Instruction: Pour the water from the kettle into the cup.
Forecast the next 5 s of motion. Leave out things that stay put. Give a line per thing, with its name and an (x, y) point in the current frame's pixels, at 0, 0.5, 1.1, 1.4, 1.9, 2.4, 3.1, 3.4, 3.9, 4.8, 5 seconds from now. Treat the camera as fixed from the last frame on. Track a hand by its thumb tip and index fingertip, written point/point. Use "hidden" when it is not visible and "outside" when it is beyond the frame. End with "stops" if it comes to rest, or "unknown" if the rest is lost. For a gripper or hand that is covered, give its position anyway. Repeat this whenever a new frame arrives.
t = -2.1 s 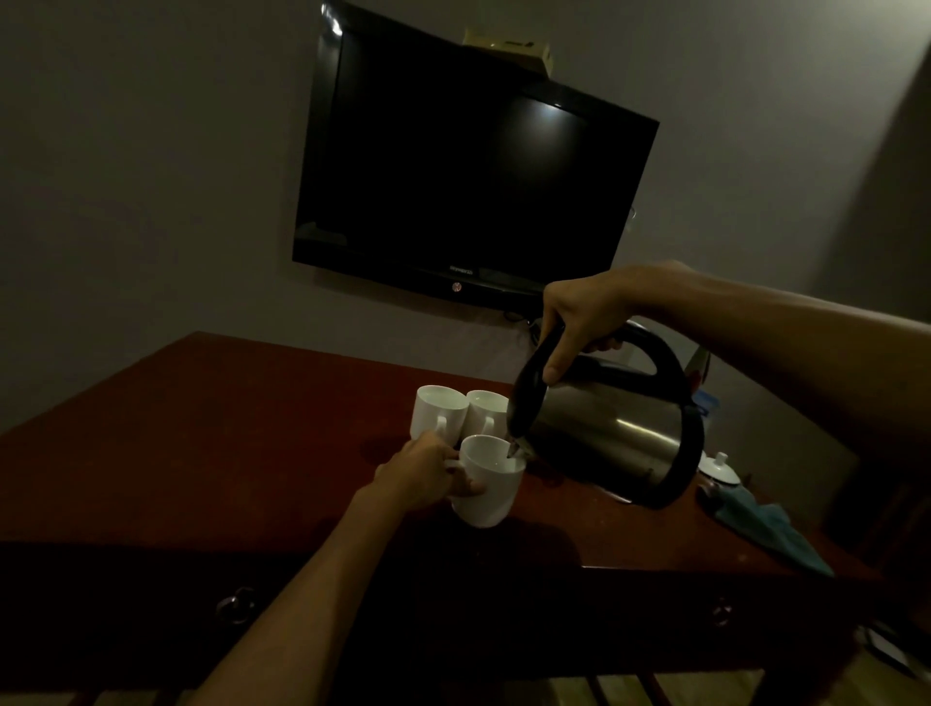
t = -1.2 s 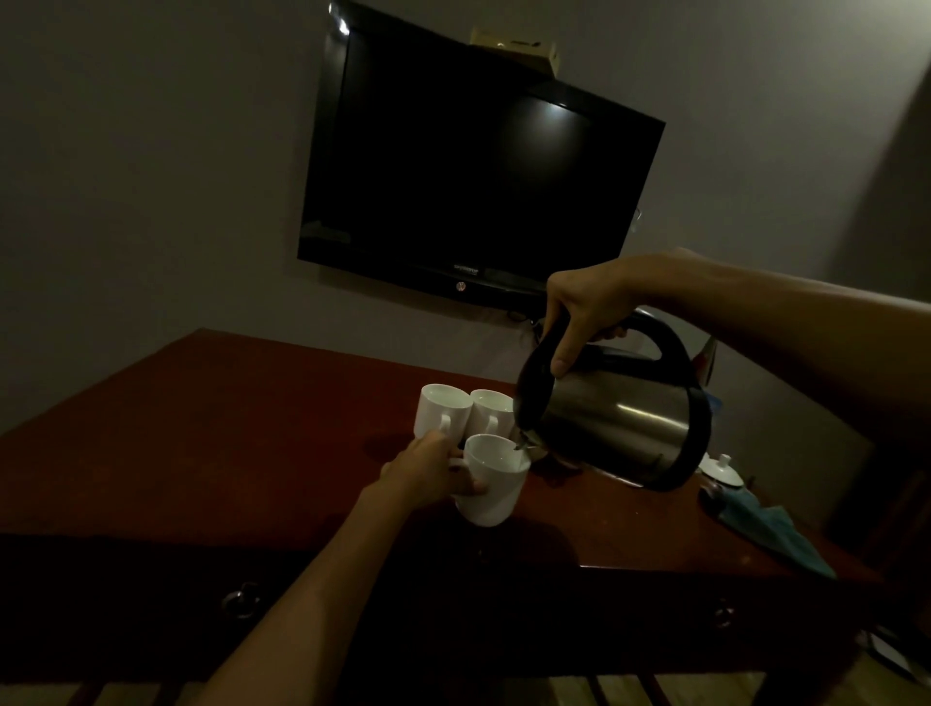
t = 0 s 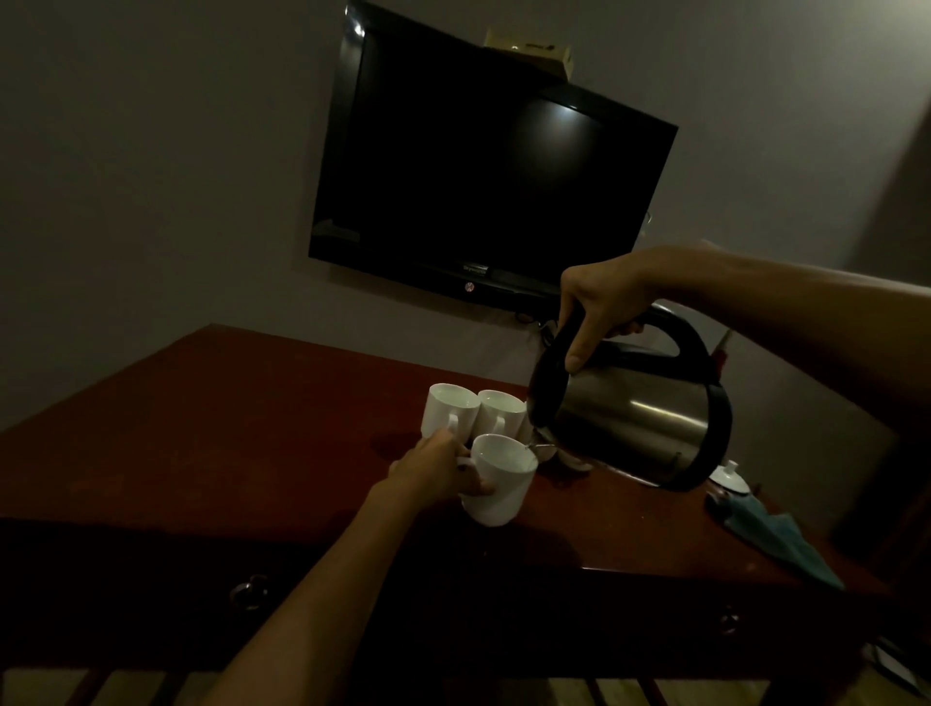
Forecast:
stainless steel electric kettle: (628, 409) (626, 407) (629, 408) (630, 409) (627, 407) (621, 406) (613, 402) (612, 408) (617, 418) (620, 474) (614, 481)
white ceramic mug: (498, 479) (500, 479) (499, 480) (499, 479) (500, 479) (500, 479) (500, 479) (501, 479) (499, 479) (484, 475) (479, 477)
right hand: (569, 363)/(574, 352) (564, 360)/(571, 350) (565, 361)/(575, 352) (564, 363)/(576, 353) (557, 360)/(566, 351) (553, 361)/(561, 352) (542, 363)/(550, 351) (544, 366)/(556, 355) (569, 362)/(571, 357) (668, 417)/(663, 410) (658, 436)/(660, 422)

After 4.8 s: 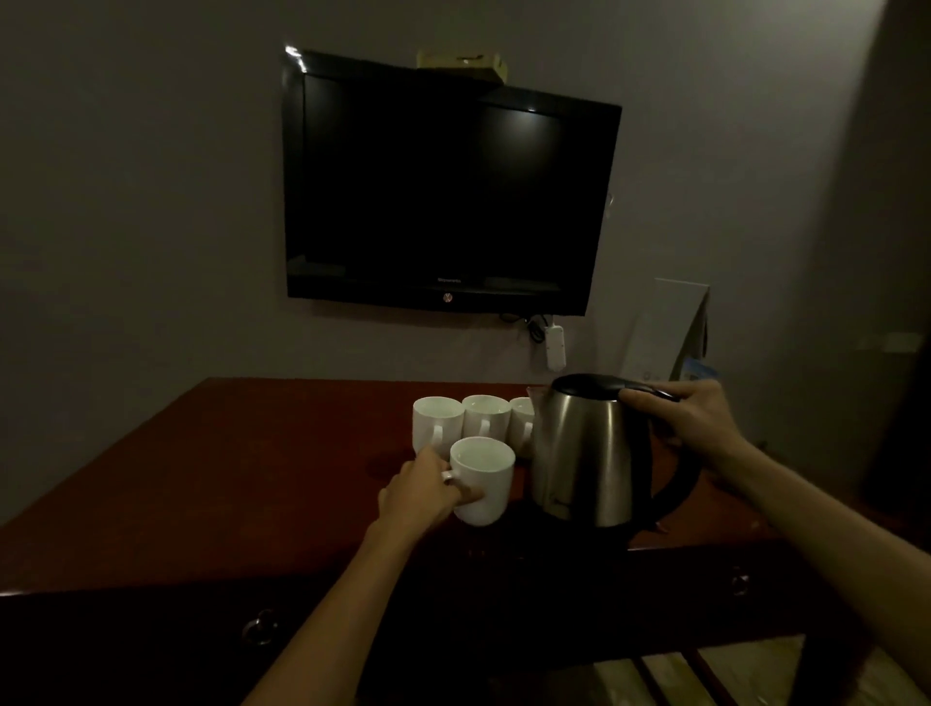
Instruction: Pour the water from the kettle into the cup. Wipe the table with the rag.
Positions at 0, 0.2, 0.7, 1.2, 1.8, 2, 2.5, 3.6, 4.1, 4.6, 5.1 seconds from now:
stainless steel electric kettle: (596, 457) (590, 464) (583, 462) (579, 461) (574, 461) (575, 460) (666, 445) (660, 425) stops
white ceramic mug: (480, 479) (476, 482) (410, 474) (374, 439) (378, 425) (379, 426) (384, 432) stops
blue-green rag: (779, 491) (779, 491) (779, 491) (779, 491) (779, 491) (779, 491) (779, 491) (779, 491) (768, 482) (700, 487) (632, 502)
left hand: (480, 493)/(460, 481) (481, 491)/(454, 483) (428, 485)/(392, 485) (398, 448)/(356, 447) (406, 434)/(361, 436) (413, 428)/(356, 431) (559, 439)/(546, 411) (701, 499)/(702, 479) (732, 522)/(730, 474) (684, 493)/(690, 469) (621, 508)/(620, 497)
right hand: (629, 395)/(627, 388) (624, 414)/(626, 400) (613, 412)/(620, 401) (611, 412)/(617, 403) (612, 407)/(615, 402) (616, 405)/(620, 401) (700, 395)/(707, 404) (750, 440)/(768, 434) (771, 504)/(775, 500) (712, 491)/(693, 484) (647, 507)/(620, 489)

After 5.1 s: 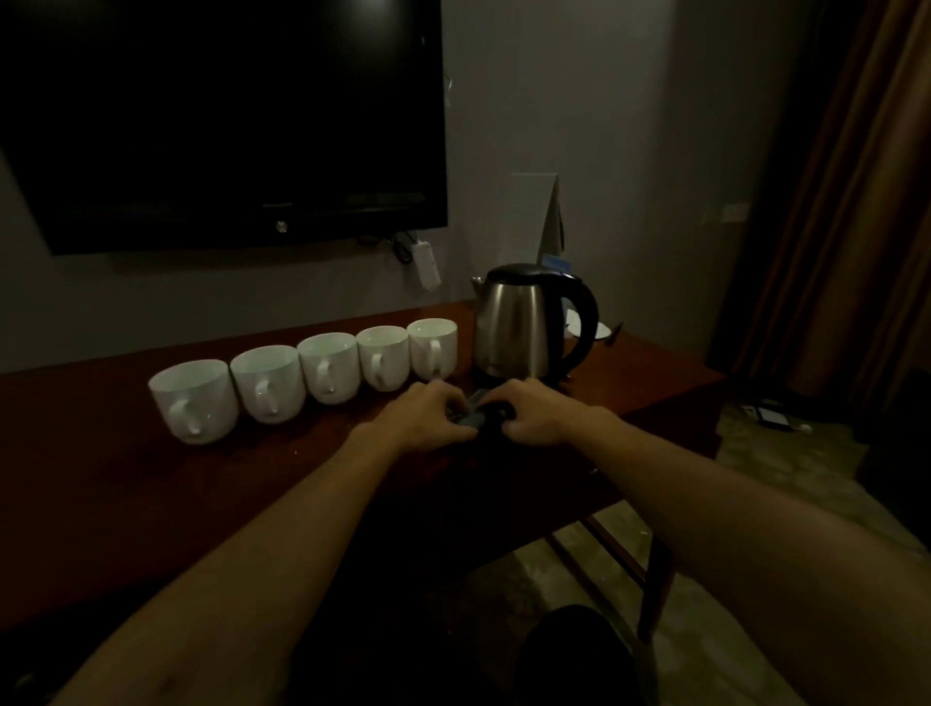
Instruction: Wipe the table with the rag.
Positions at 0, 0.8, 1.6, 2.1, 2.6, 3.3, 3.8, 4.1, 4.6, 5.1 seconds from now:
blue-green rag: (482, 413) (340, 437) (69, 519) outside outside (34, 518) (206, 466) (357, 423) (311, 438) outside
left hand: (470, 423)/(472, 411) (353, 443)/(361, 427) (32, 551)/(54, 536) outside outside outside/(16, 547) (216, 482)/(236, 469) (364, 437)/(371, 429) (313, 460)/(313, 448) outside/(0, 531)
right hand: (498, 414)/(474, 402) (357, 433)/(368, 418) (44, 546)/(76, 510) outside outside (1, 549)/(31, 519) (225, 475)/(241, 453) (372, 432)/(381, 409) (319, 452)/(327, 431) outside/(7, 505)

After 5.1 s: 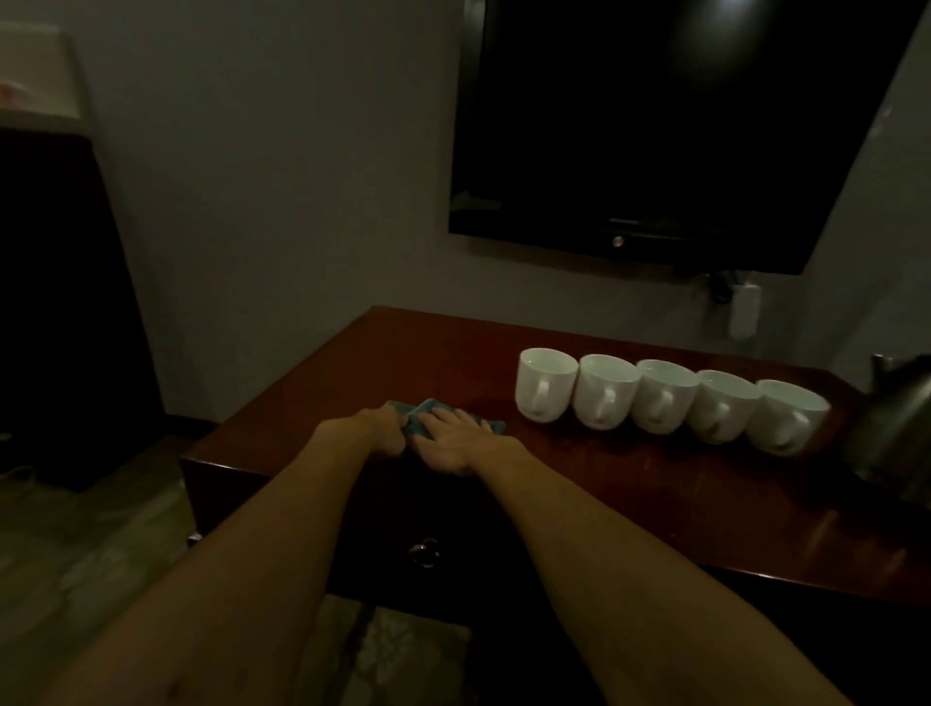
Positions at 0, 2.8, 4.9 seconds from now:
blue-green rag: (433, 418) (469, 344) (775, 398)
left hand: (397, 440)/(403, 425) (455, 346)/(451, 346) (760, 381)/(762, 378)
right hand: (411, 436)/(418, 412) (463, 368)/(457, 347) unknown

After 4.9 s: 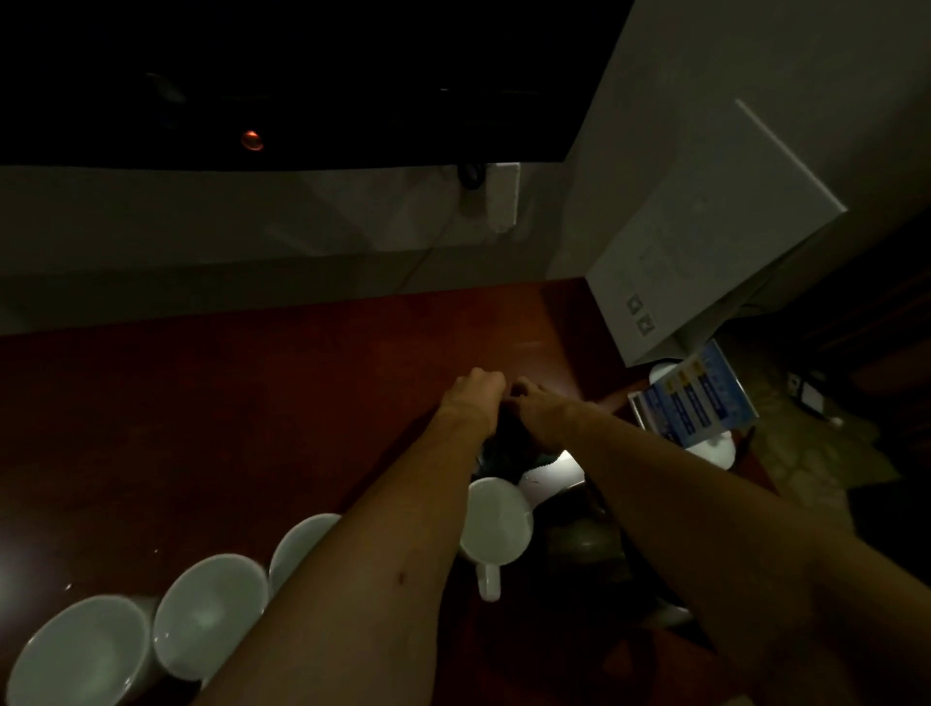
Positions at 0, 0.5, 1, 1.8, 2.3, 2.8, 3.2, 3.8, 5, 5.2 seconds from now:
blue-green rag: (503, 434) (513, 401) (494, 391) (347, 354) (482, 338) (228, 394) (18, 475) (75, 515) outside outside

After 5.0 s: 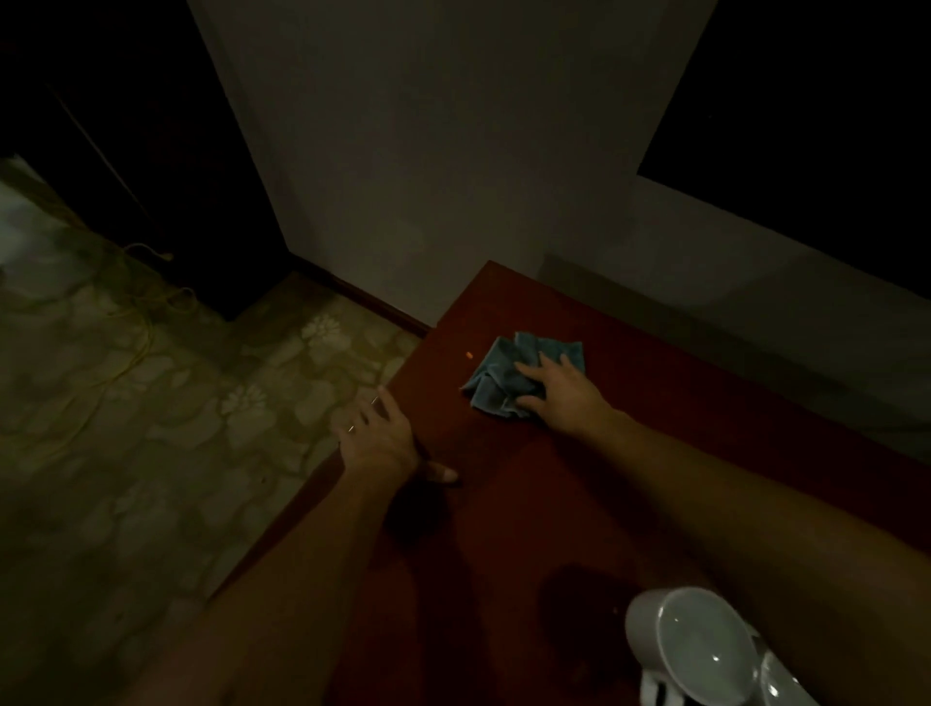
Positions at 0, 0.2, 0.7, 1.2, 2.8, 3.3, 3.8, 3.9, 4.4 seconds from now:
blue-green rag: (521, 374) (556, 426) (476, 398) (494, 372) (869, 503) (652, 503) outside outside outside
left hand: (453, 483)/(376, 384) (454, 484)/(380, 382) (454, 482)/(395, 378) (449, 481)/(391, 376) unknown
right hand: (521, 400)/(519, 360) (559, 457)/(546, 408) (483, 422)/(465, 381) (508, 398)/(493, 360) (841, 534)/(870, 499) (705, 549)/(653, 495) outside outside outside

